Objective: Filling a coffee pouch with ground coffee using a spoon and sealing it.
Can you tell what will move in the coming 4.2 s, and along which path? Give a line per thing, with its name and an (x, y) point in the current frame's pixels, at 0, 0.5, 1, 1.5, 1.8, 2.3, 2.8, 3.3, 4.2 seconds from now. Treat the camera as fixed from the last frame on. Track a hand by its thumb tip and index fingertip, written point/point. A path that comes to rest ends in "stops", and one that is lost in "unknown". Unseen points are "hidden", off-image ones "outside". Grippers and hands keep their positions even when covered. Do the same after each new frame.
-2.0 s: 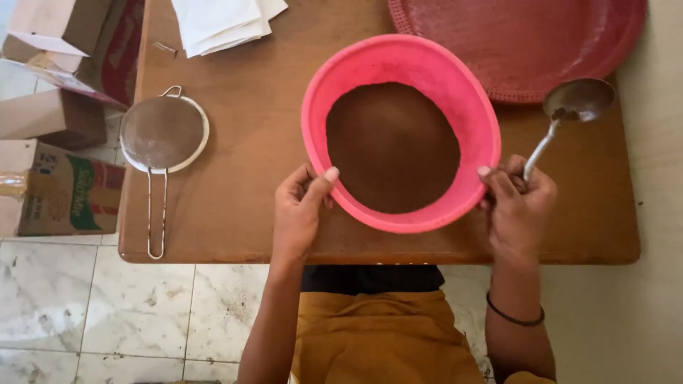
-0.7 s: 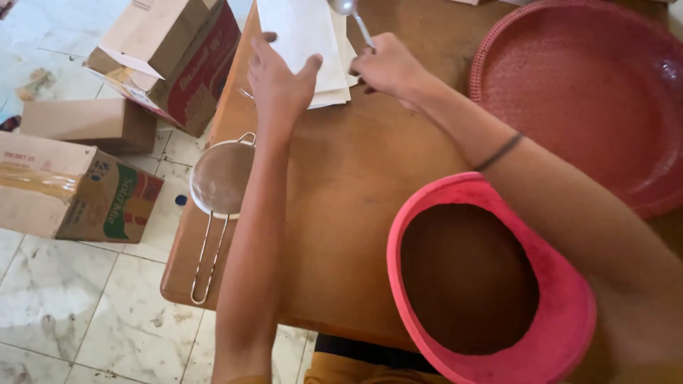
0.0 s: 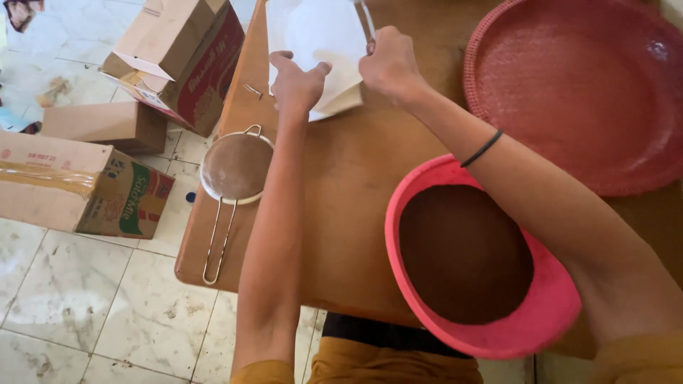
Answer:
metal spoon: (365, 15) (397, 88) (453, 139) (556, 198) (537, 216) (533, 219) (519, 246) hidden hidden
white coffee pouch with window: (318, 51) (335, 93) (385, 144) (368, 191) (377, 227) (401, 254) (400, 259) (423, 248) (384, 221)
left hand: (324, 64)/(291, 60) (386, 70)/(255, 38) (413, 142)/(280, 71) (341, 119)/(305, 85) (363, 175)/(332, 143) (380, 214)/(354, 195) (374, 225)/(351, 189) (399, 207)/(387, 148) (442, 270)/(399, 172)
right hand: (376, 63)/(373, 63) (388, 152)/(432, 170) (423, 207)/(483, 229) (579, 237)/(611, 276) (558, 245)/(575, 251) (565, 264)/(553, 234) (535, 252)/(554, 259) (461, 243)/(440, 233) (441, 209)/(438, 201)

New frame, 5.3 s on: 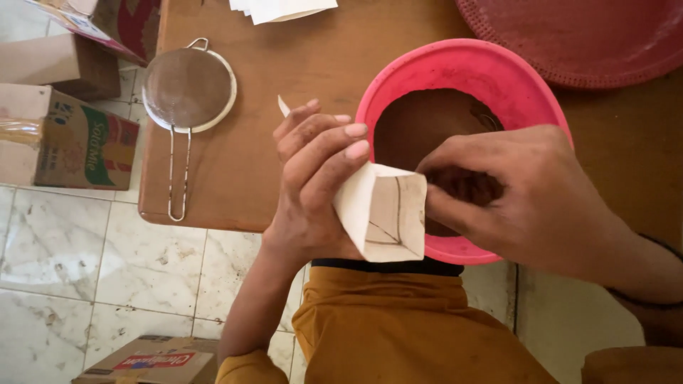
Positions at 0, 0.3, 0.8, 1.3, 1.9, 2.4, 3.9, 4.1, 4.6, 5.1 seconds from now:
metal spoon: hidden hidden hidden (526, 162) (541, 135) (538, 149) (566, 107) (584, 95) (566, 99) (560, 98)
white coffee pouch with window: (363, 192) (358, 195) (349, 180) (350, 150) (383, 149) (367, 143) (382, 121) (392, 119) (401, 119) (405, 119)
left hand: (381, 224)/(357, 152) (379, 207)/(349, 147) (395, 241)/(323, 125) (383, 184)/(339, 99) (402, 186)/(380, 86) (392, 184)/(368, 80) (405, 171)/(409, 63) (405, 174)/(425, 53) (420, 173)/(441, 57) (420, 173)/(451, 60)
right hand: (415, 186)/(423, 180) (390, 198)/(427, 204) (402, 157)/(432, 163) (545, 171)/(557, 148) (563, 134)/(561, 127) (551, 163)/(577, 139) (637, 65)/(623, 82) (673, 43)/(653, 70) (650, 41)/(630, 69) (636, 44)/(617, 69)

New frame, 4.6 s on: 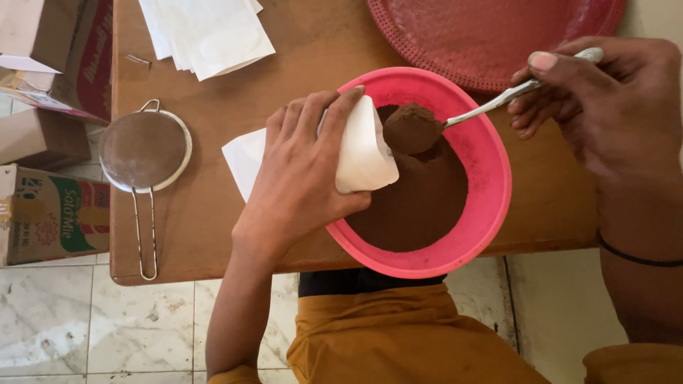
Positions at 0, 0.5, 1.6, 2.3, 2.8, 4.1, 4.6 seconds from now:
metal spoon: (480, 110) (474, 110) (462, 117) (458, 116) (452, 119) (397, 108) (287, 193)
white coffee pouch with window: (336, 151) (338, 151) (345, 156) (345, 156) (346, 157) (336, 154) (262, 196)
left hand: (366, 196)/(357, 93) (366, 197)/(365, 94) (366, 201)/(380, 107) (368, 204)/(384, 108) (371, 204)/(387, 109) (358, 206)/(337, 81) (304, 218)/(216, 138)
right hand: (533, 53)/(525, 77) (521, 57)/(514, 78) (488, 62)/(485, 86) (483, 60)/(480, 84) (479, 60)/(478, 86) (405, 49)/(411, 95) (291, 205)/(293, 185)

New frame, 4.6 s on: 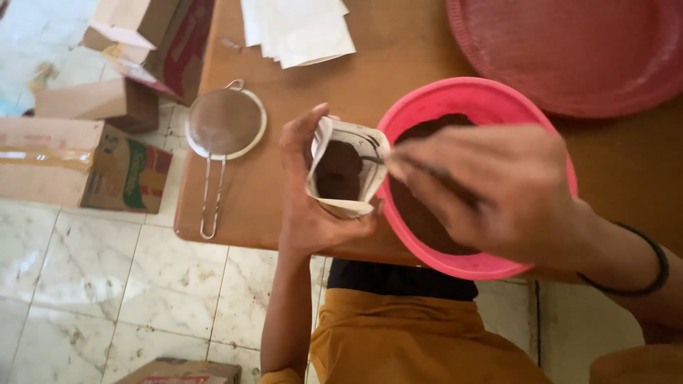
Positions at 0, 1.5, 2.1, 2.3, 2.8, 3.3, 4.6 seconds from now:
metal spoon: (390, 162) (529, 123) (493, 137) (493, 142) (491, 146) (508, 136) (543, 134)
white coffee pouch with window: (344, 171) (316, 169) (382, 214) (379, 214) (379, 214) (372, 193) (403, 151)
left hand: (375, 199)/(318, 112) (359, 187)/(293, 121) (388, 254)/(399, 172) (388, 257)/(398, 171) (390, 257)/(396, 167) (390, 238)/(380, 141) (431, 195)/(452, 104)
right hand: (390, 173)/(396, 157) (575, 163)/(575, 150) (509, 148)/(512, 140) (510, 140)/(509, 137) (507, 131)/(504, 133) (539, 111)/(540, 116) (592, 95)/(590, 97)

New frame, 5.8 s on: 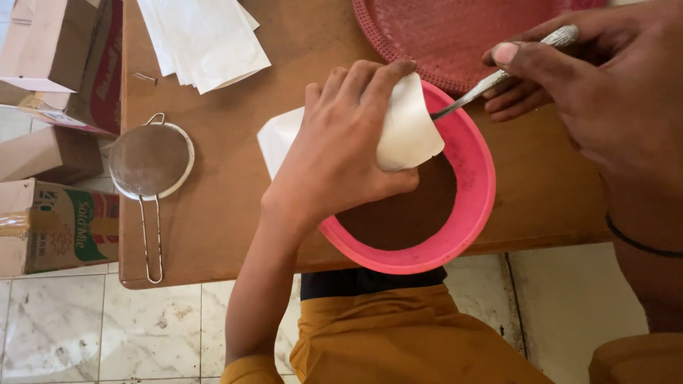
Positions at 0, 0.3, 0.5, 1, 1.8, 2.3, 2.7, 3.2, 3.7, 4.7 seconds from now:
pink bowl of ground coffee: (399, 177) (399, 177) (399, 177) (399, 177) (399, 177) (399, 177) (399, 177) (364, 136) (327, 122) (327, 122)
metal spoon: (461, 102) (449, 87) (422, 88) (344, 122) (332, 131) (448, 133) (450, 169) (419, 142) (386, 124) (386, 124)
white coffee pouch with window: (374, 130) (371, 126) (341, 116) (291, 137) (245, 174) (246, 190) (246, 188) (170, 229) (166, 276) (386, 229)
left hand: (413, 177)/(410, 71) (405, 159)/(398, 44) (378, 151)/(363, 40) (333, 172)/(290, 64) (283, 194)/(218, 115) (277, 204)/(207, 148) (283, 202)/(226, 159) (205, 240)/(152, 190) (185, 303)/(159, 203) (387, 290)/(386, 200)
right hand: (494, 36)/(493, 49) (481, 33)/(483, 49) (467, 50)/(469, 46) (384, 153)/(369, 139) (406, 196)/(387, 185) (463, 154)/(465, 148) (448, 208)/(461, 162) (398, 239)/(395, 146) (387, 228)/(418, 186) (423, 305)/(473, 203)

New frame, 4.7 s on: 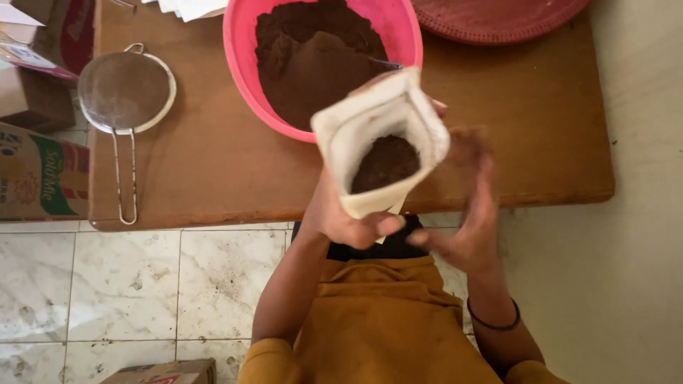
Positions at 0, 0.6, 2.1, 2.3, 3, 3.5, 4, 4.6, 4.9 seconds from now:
white coffee pouch with window: (381, 149) (373, 139) (444, 142) (438, 154) (472, 119) (461, 106) (490, 136) (478, 124) (503, 109)
left hand: (378, 213)/(383, 120) (400, 205)/(396, 151) (436, 214)/(427, 191) (430, 213)/(426, 197) (480, 155)/(459, 161) (425, 126)/(434, 157) (497, 175)/(475, 152) (488, 170)/(459, 151) (481, 150)/(460, 154)
right hand: (413, 239)/(471, 138) (371, 230)/(478, 122) (425, 212)/(438, 197) (435, 216)/(442, 203) (472, 164)/(483, 157) (467, 181)/(494, 164) (480, 176)/(505, 154) (462, 172)/(475, 165) (520, 139)/(497, 143)

